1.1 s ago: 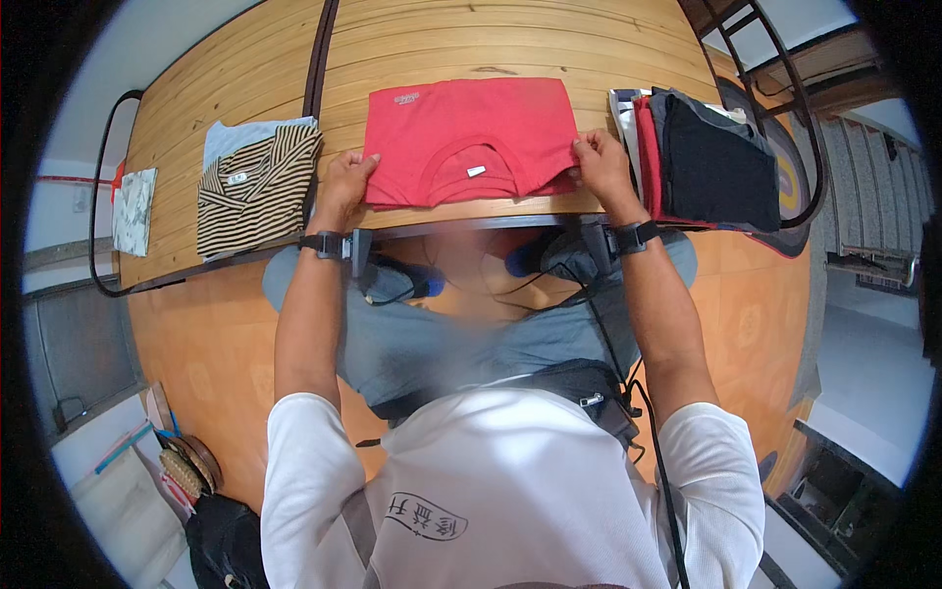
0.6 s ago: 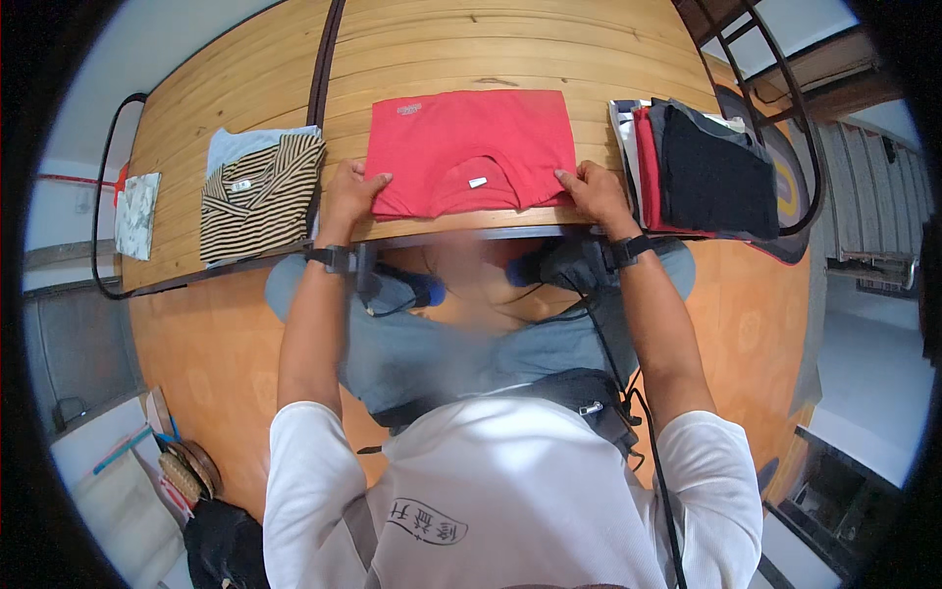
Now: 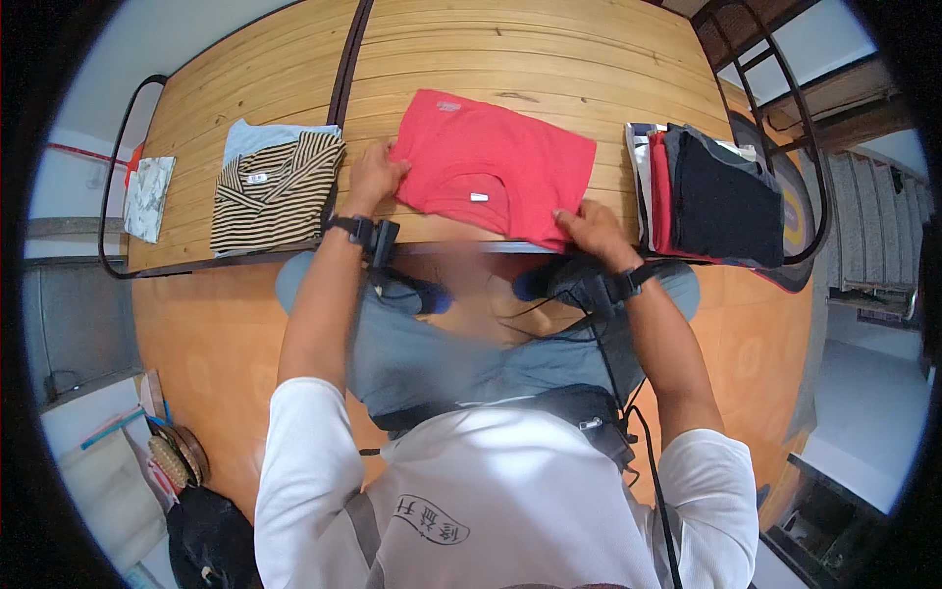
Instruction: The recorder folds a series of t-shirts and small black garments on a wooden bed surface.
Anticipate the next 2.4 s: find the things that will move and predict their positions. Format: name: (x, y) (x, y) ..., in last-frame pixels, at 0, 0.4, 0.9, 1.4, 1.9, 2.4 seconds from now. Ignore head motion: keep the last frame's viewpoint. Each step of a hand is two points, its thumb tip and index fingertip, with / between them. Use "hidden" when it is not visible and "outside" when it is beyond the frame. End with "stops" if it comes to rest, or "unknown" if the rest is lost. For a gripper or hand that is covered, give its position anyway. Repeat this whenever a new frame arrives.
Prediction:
left hand: (407, 169)/(395, 155) (428, 171)/(395, 166) (459, 152)/(436, 138) (491, 197)/(479, 161) (479, 215)/(449, 168) (516, 207)/(487, 153)
right hand: (554, 210)/(572, 218) (562, 169)/(582, 157) (551, 175)/(574, 177) (495, 220)/(498, 221) (534, 187)/(541, 175) (557, 169)/(577, 146)

